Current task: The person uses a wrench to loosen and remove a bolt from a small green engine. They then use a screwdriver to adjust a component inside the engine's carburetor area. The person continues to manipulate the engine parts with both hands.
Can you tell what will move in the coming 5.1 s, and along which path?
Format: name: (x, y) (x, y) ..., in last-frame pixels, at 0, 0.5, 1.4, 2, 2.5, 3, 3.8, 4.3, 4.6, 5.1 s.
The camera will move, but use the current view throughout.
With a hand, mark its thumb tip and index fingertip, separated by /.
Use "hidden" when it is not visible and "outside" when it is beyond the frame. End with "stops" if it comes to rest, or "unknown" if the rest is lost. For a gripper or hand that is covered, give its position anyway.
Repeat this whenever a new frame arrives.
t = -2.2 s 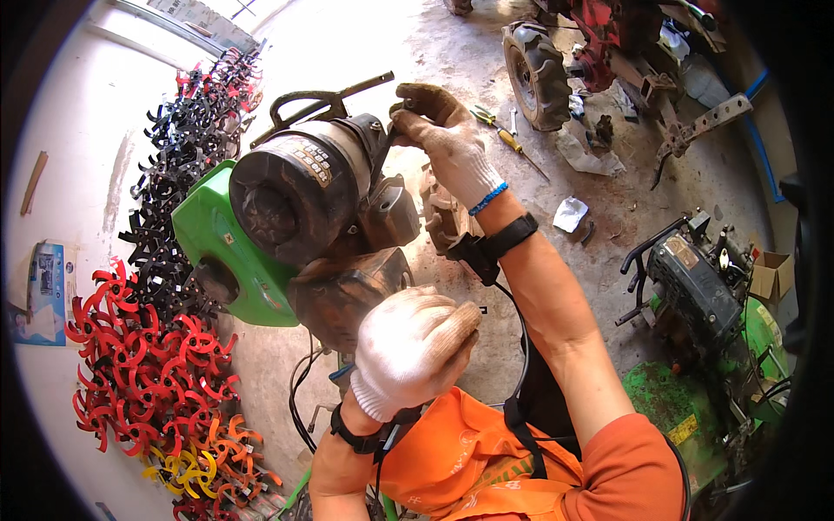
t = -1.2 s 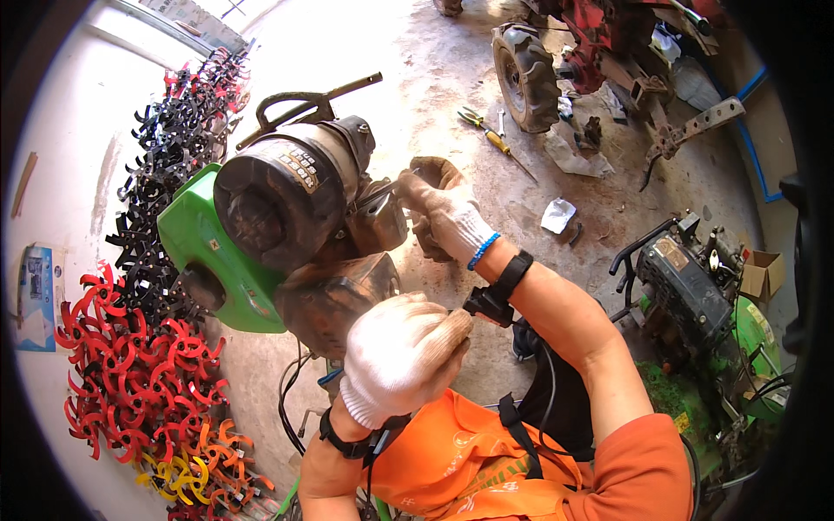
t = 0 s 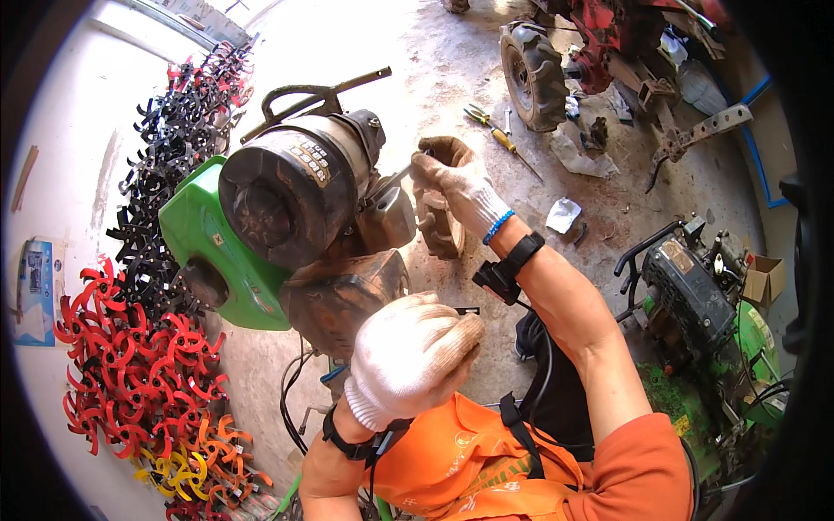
metal wrench: (397, 178) (381, 161) (398, 168) (401, 176) (395, 182) (385, 162) (397, 170) (397, 179) (385, 167) (395, 166)
right hand: (416, 156)/(419, 147) (393, 126)/(394, 108) (416, 146)/(418, 138) (421, 154)/(427, 142) (408, 164)/(418, 143) (400, 129)/(399, 111) (415, 145)/(418, 134) (409, 163)/(417, 146) (395, 141)/(401, 117) (411, 136)/(413, 122)

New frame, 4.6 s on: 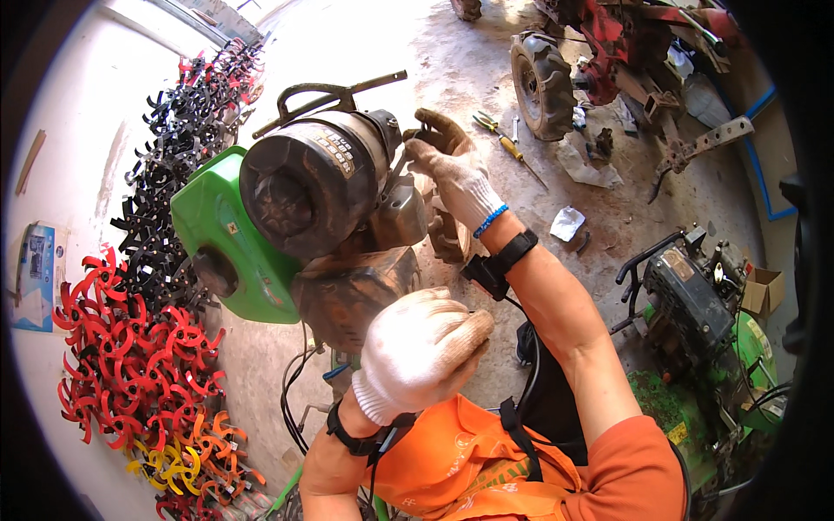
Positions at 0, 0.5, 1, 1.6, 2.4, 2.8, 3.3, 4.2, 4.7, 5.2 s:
metal wrench: (397, 168) (407, 168) (410, 182) (401, 161) (410, 178) (412, 181) (398, 157) (412, 183) (406, 157) (417, 158)
left hand: (468, 339)/(488, 319) (469, 338)/(488, 316) (470, 337)/(488, 316) (472, 341)/(488, 321) (470, 340)/(487, 318) (468, 340)/(487, 319) (475, 341)/(488, 317) (471, 337)/(487, 316) (478, 337)/(489, 315) (485, 334)/(493, 315)
right hand: (409, 142)/(414, 120) (424, 139)/(426, 126) (425, 165)/(434, 153) (413, 133)/(414, 113) (429, 157)/(434, 145) (433, 162)/(440, 152) (410, 126)/(411, 108) (430, 160)/(438, 152) (412, 133)/(414, 118) (428, 132)/(429, 121)

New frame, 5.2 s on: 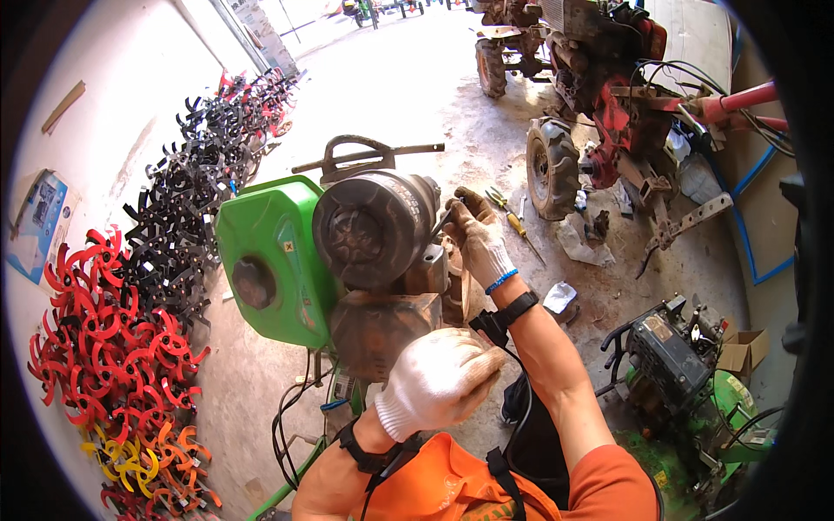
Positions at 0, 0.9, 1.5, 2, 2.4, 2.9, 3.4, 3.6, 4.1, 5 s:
metal wrench: (440, 223) (520, 241) (513, 263) (509, 271) (482, 281) (458, 257) (445, 264) (437, 267) (428, 256) (415, 252)
left hand: (491, 373)/(501, 356) (509, 367)/(505, 360) (491, 305)/(487, 276) (501, 292)/(492, 282) (477, 290)/(469, 289) (454, 296)/(451, 283) (455, 304)/(451, 290) (456, 305)/(455, 292) (449, 337)/(458, 320) (450, 340)/(457, 321)
right hand: (455, 201)/(455, 191) (548, 210)/(549, 187) (541, 238)/(540, 228) (529, 248)/(528, 237) (482, 290)/(475, 268) (462, 271)/(455, 252) (449, 277)/(441, 259) (441, 280)/(432, 267) (440, 271)/(428, 258) (426, 260)/(413, 248)

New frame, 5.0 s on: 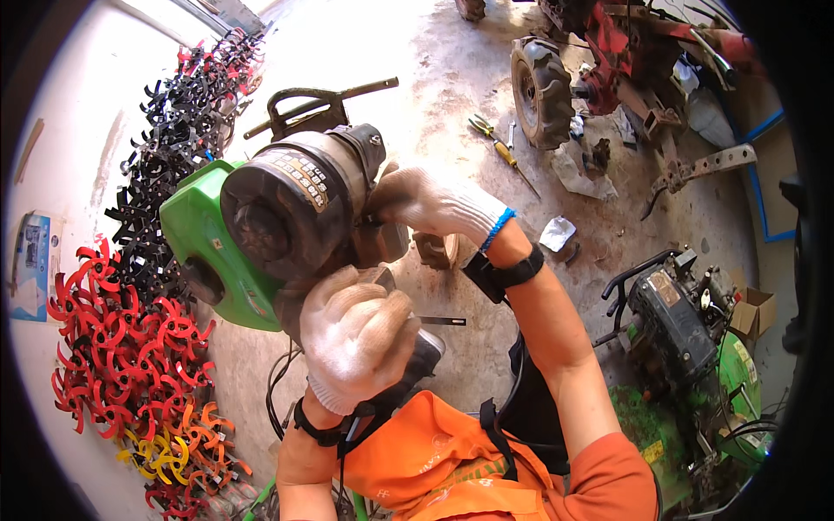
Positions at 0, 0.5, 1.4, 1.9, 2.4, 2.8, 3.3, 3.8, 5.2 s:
metal wrench: (373, 208) (376, 195) (395, 172) (405, 186) (393, 196) (392, 187) (389, 178) (399, 194) (385, 195)
right hand: (385, 216)/(371, 204) (377, 210)/(384, 179) (388, 211)/(372, 124) (390, 216)/(392, 137) (383, 212)/(395, 190) (376, 202)/(383, 176) (368, 191)/(372, 163) (392, 199)/(393, 189) (389, 193)/(403, 178)

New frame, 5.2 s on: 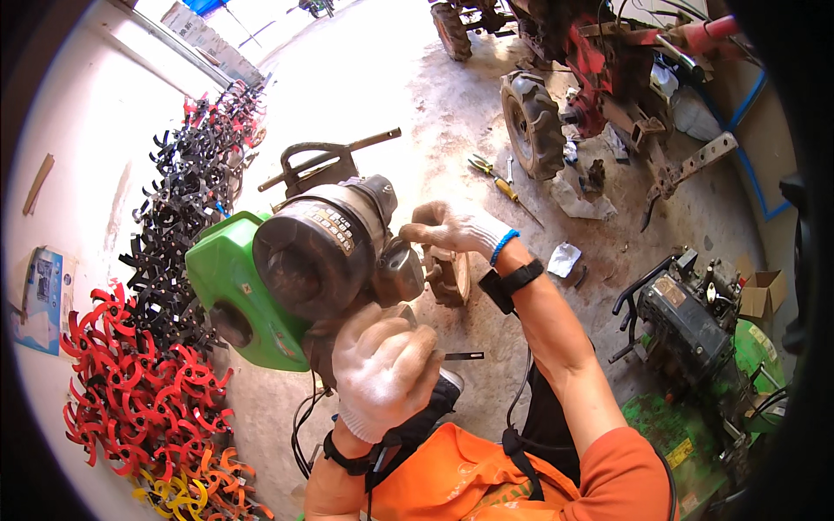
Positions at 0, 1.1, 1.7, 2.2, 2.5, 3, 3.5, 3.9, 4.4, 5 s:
metal wrench: (397, 240) (417, 248) (416, 237) (414, 245) (408, 244) (398, 236) (397, 233) (404, 243) stops
right hand: (401, 238)/(413, 223) (427, 241)/(428, 240) (416, 242)/(421, 236) (418, 240)/(420, 234) (412, 238)/(415, 233) (399, 225)/(400, 203) (411, 196)/(404, 190) (427, 219)/(423, 216) (424, 222)/(423, 220) (419, 221)/(420, 215)

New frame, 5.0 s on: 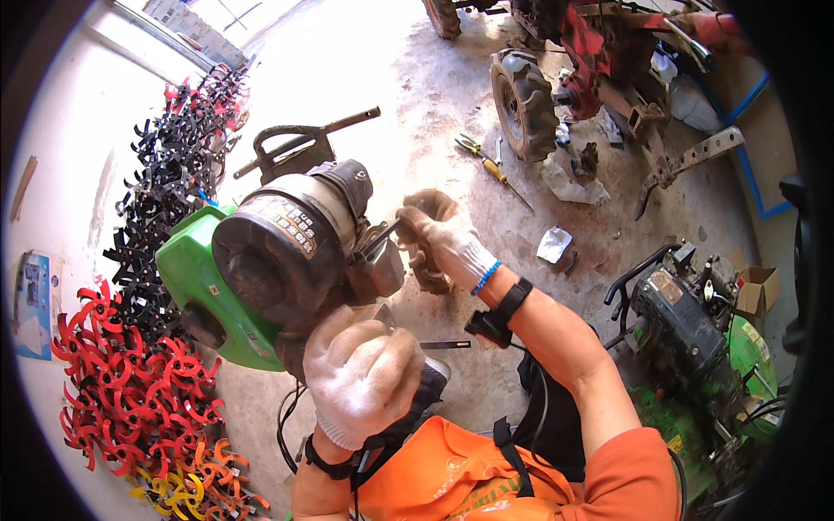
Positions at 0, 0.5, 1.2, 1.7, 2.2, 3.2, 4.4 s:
metal wrench: (383, 234) (373, 213) (397, 227) (385, 197) (405, 207) (406, 222) (412, 200)
left hand: (410, 355)/(412, 338) (406, 351)/(409, 339) (417, 346)/(415, 333) stops
right hand: (399, 207)/(401, 200) (381, 179)/(374, 170) (411, 205)/(410, 198) (390, 175)/(384, 162) (418, 191)/(418, 181) (422, 200)/(423, 192) (428, 174)/(428, 159)

